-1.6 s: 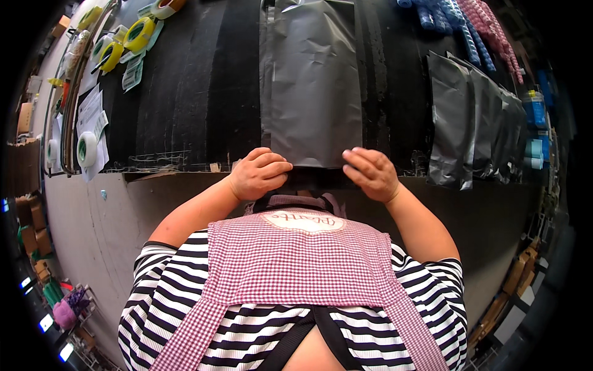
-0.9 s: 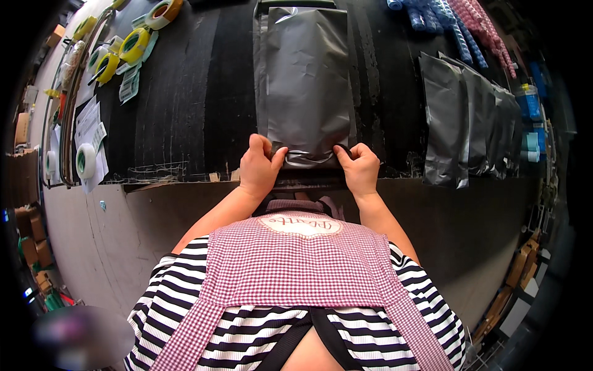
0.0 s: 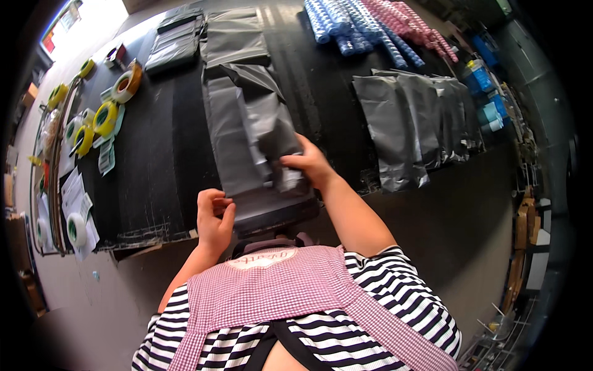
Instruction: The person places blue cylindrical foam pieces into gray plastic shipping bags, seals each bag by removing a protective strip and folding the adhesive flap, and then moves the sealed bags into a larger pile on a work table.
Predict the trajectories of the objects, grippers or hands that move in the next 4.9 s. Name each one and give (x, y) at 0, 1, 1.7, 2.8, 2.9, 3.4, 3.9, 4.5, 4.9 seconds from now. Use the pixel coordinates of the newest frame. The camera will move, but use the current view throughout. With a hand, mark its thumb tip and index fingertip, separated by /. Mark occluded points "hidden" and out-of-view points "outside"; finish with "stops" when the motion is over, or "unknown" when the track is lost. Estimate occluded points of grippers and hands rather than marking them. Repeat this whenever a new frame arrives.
gray plastic shipping bag: (269, 128) (359, 125) stops
gray plastic shipping bag: (230, 144) (230, 144) (230, 144) (258, 137) (258, 138) (258, 141) (254, 137) (257, 137) (254, 133)
blue cylindrical foam piece: hidden (329, 8) (342, 77) (318, 163) (318, 163) (317, 175) (315, 178) (321, 183) (297, 240)
left hand: (232, 205)/(222, 194) (265, 224)/(269, 210) (259, 222)/(257, 203) (254, 213)/(259, 196) (257, 215)/(262, 198) (256, 210)/(259, 201) (254, 202)/(259, 191) (257, 200)/(259, 192) (253, 187)/(251, 186)
right hand: (284, 158)/(285, 133) (329, 29)/(349, 14) (348, 84)/(326, 64) (321, 191)/(335, 176) (320, 192)/(335, 176) (329, 200)/(327, 178) (328, 189)/(321, 180) (325, 206)/(331, 175) (326, 276)/(310, 245)

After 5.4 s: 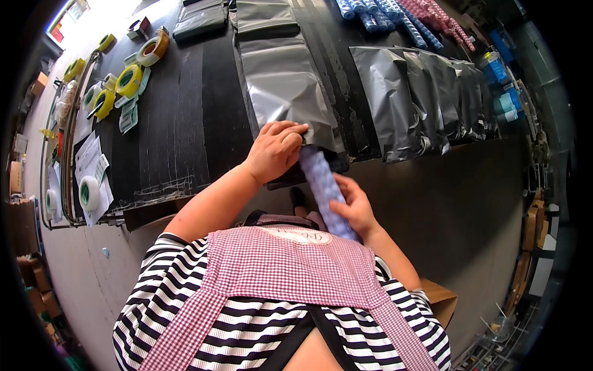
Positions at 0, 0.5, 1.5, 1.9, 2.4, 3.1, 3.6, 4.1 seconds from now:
gray plastic shipping bag: (287, 93) (285, 91) (287, 98) (286, 97) (276, 92) (274, 80) (282, 80) (287, 98)
blue cylindrical foam piece: (322, 185) (310, 178) hidden hidden hidden hidden hidden hidden
left hand: (295, 146)/(297, 144) (294, 159)/(296, 154) (270, 173)/(266, 159) (253, 80)/(249, 83) (241, 47)/(235, 40) (244, 48)/(243, 42) (234, 51)/(230, 49) (267, 130)/(254, 132)
right hand: (330, 205)/(332, 175) (319, 208)/(315, 182) (336, 165)/(340, 157) (316, 59)/(315, 59) (288, 39)/(283, 34) outside (315, 66)/(306, 69) (329, 123)/(328, 111)

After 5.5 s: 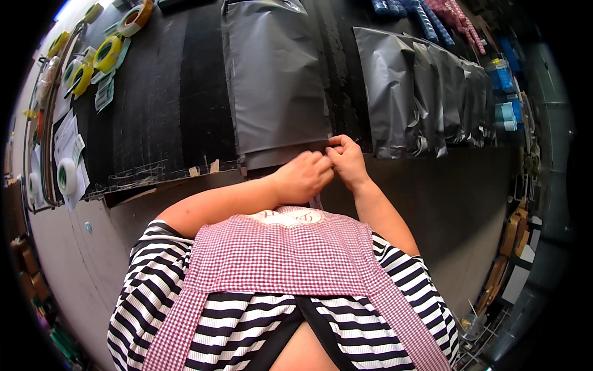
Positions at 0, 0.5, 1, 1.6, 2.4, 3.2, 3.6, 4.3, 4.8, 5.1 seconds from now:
gray plastic shipping bag: (278, 83) (278, 82) (278, 82) (278, 81) (271, 79) (278, 81) (279, 80) (275, 78) (273, 74) (268, 68)
left hand: (319, 186)/(325, 177) (327, 169)/(324, 164) (328, 171)/(328, 166) (326, 165)/(323, 163) (185, 251)/(182, 251) (241, 165)/(250, 155) (244, 164)/(256, 155) (249, 142)/(238, 158) (271, 144)/(279, 124) (264, 153)/(271, 141)
right hand: (325, 150)/(325, 144) (328, 147)/(327, 143) (326, 147)/(325, 140) (326, 147)/(323, 142) (331, 149)/(327, 143) (330, 139)/(322, 136) (332, 142)/(322, 142) (321, 131)/(326, 145) (292, 116)/(298, 96) (261, 112)/(289, 73)

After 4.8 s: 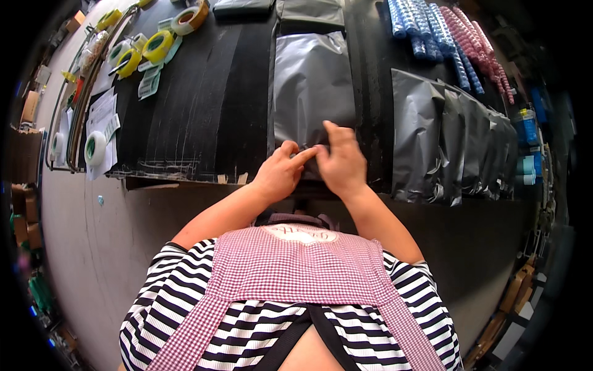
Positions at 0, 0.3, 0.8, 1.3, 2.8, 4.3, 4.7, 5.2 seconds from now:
gray plastic shipping bag: (313, 104) (310, 96) (405, 122) (405, 131) stops
blue cylindrical foam piece: hidden hidden (410, 10) (410, 10) (338, 108) (377, 184) (357, 181) (322, 213)
left hand: (300, 169)/(311, 153) (292, 176)/(300, 166) (282, 172)/(287, 165) (304, 171)/(309, 158) (319, 154)/(324, 146) (296, 180)/(301, 166) (302, 180)/(302, 172) (298, 162)/(298, 161)
right hand: (324, 148)/(333, 130) (296, 137)/(328, 106) (396, 172)/(418, 143) (405, 49)/(413, 41) (363, 152)/(328, 140) (359, 172)/(377, 144) (371, 209)/(356, 184) (325, 272)/(345, 240)

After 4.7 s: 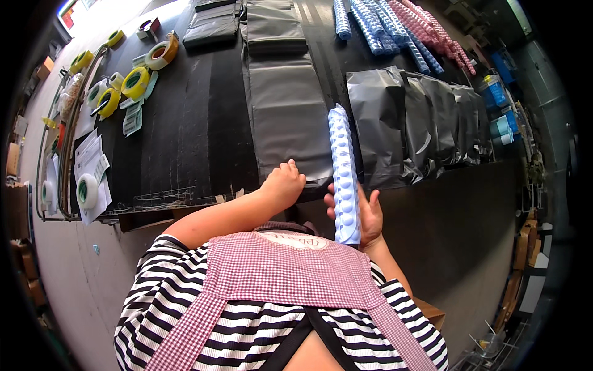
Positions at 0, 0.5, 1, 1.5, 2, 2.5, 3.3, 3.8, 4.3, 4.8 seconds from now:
gray plastic shipping bag: (289, 121) (291, 118) (292, 116) (292, 115) (293, 114) (293, 117) (284, 91) (292, 90) (292, 108) (289, 119)
blue cylindrical foam piece: (344, 174) (318, 212) (321, 210) (308, 189) hidden hidden hidden hidden hidden hidden
left hand: (293, 188)/(291, 180) (286, 171)/(285, 170) (297, 177)/(301, 173) (291, 185)/(293, 181) (279, 180)/(275, 162) (262, 94)/(254, 100) (257, 60)/(262, 51) (253, 57)/(252, 56) (258, 47)/(248, 59) (268, 153)/(257, 132)
right hand: (362, 196)/(344, 179) (334, 268)/(346, 233) (321, 240)/(332, 200) (312, 192)/(321, 161) (327, 178)/(339, 156) (318, 83)/(318, 81) (302, 11)/(293, 22) (315, 79)/(302, 68) (330, 124)/(326, 118) (325, 151)/(330, 129)

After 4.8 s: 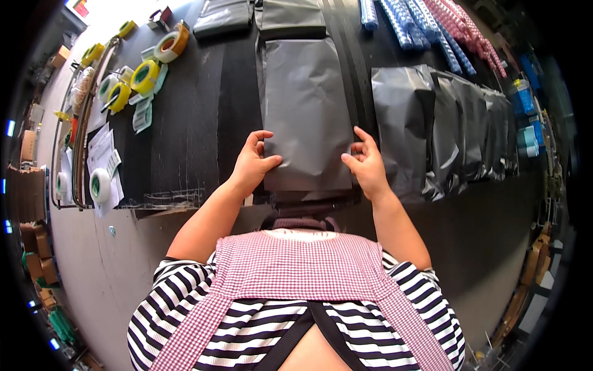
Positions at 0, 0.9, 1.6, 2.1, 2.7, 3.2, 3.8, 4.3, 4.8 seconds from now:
gray plastic shipping bag: (306, 119) (311, 124) (312, 122) (308, 118) (310, 118) (311, 119) (310, 113) (377, 112) (378, 117)
left hand: (281, 157)/(271, 132) (350, 207)/(350, 199) (223, 252)/(222, 251) (275, 197)/(282, 190) (280, 186)/(275, 192) (284, 178)/(276, 181) (288, 186)/(290, 182) (293, 174)/(296, 167) (300, 177)/(300, 168)
right hand: (343, 157)/(352, 132) (352, 187)/(354, 182) (353, 190)/(355, 181) (358, 187)/(351, 176) (350, 177)/(350, 185) (341, 173)/(354, 180) (325, 142)/(343, 109) (386, 164)/(404, 134) (371, 35)/(387, 23)

